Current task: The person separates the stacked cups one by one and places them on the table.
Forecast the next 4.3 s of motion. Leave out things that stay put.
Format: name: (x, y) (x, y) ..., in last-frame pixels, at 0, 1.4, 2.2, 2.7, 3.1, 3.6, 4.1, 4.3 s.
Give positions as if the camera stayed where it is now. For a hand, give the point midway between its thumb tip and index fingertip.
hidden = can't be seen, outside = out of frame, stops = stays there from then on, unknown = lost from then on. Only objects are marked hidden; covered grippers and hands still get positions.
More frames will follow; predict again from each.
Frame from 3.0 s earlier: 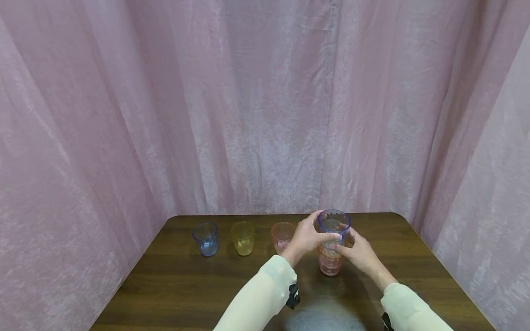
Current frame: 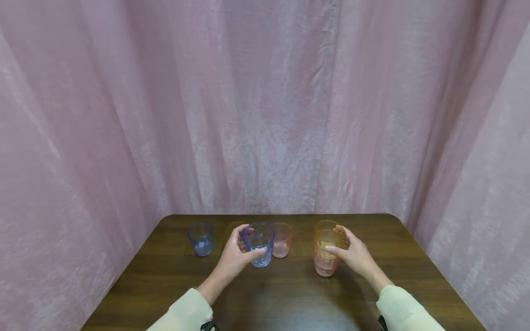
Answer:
translucent blue cup: (259, 245) (203, 262) (194, 269) stops
left hand: (254, 237) (197, 256) (188, 262) (186, 264) (185, 258) (205, 234) (249, 220) (264, 220)

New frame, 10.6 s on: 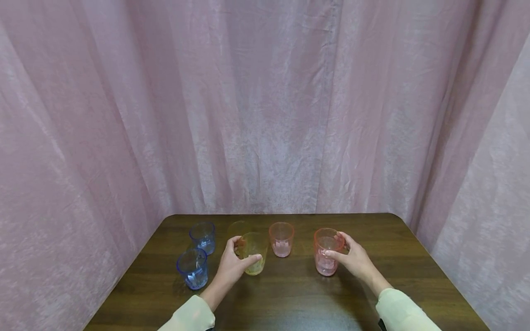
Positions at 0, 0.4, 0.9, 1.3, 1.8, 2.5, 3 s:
translucent yellow cup: (252, 253) (243, 261) (238, 269) (237, 272) stops
left hand: (248, 244) (240, 252) (233, 260) (232, 262) (232, 259) (242, 241) (265, 232)

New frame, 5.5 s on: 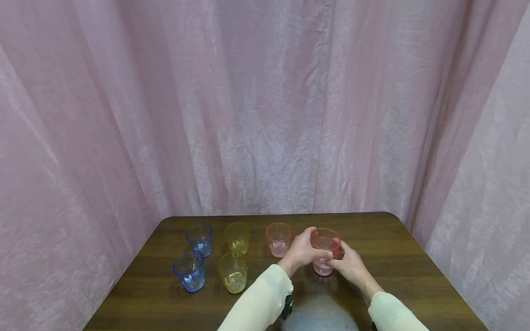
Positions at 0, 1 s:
translucent pink cup: (325, 247) (325, 233)
left hand: (320, 240) (319, 223)

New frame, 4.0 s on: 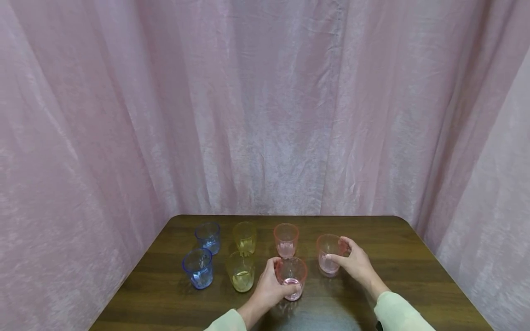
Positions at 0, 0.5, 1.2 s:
translucent pink cup: (330, 255) (330, 251) (328, 242)
left hand: (288, 272) (286, 266) (277, 249)
right hand: (331, 245) (332, 243) (330, 234)

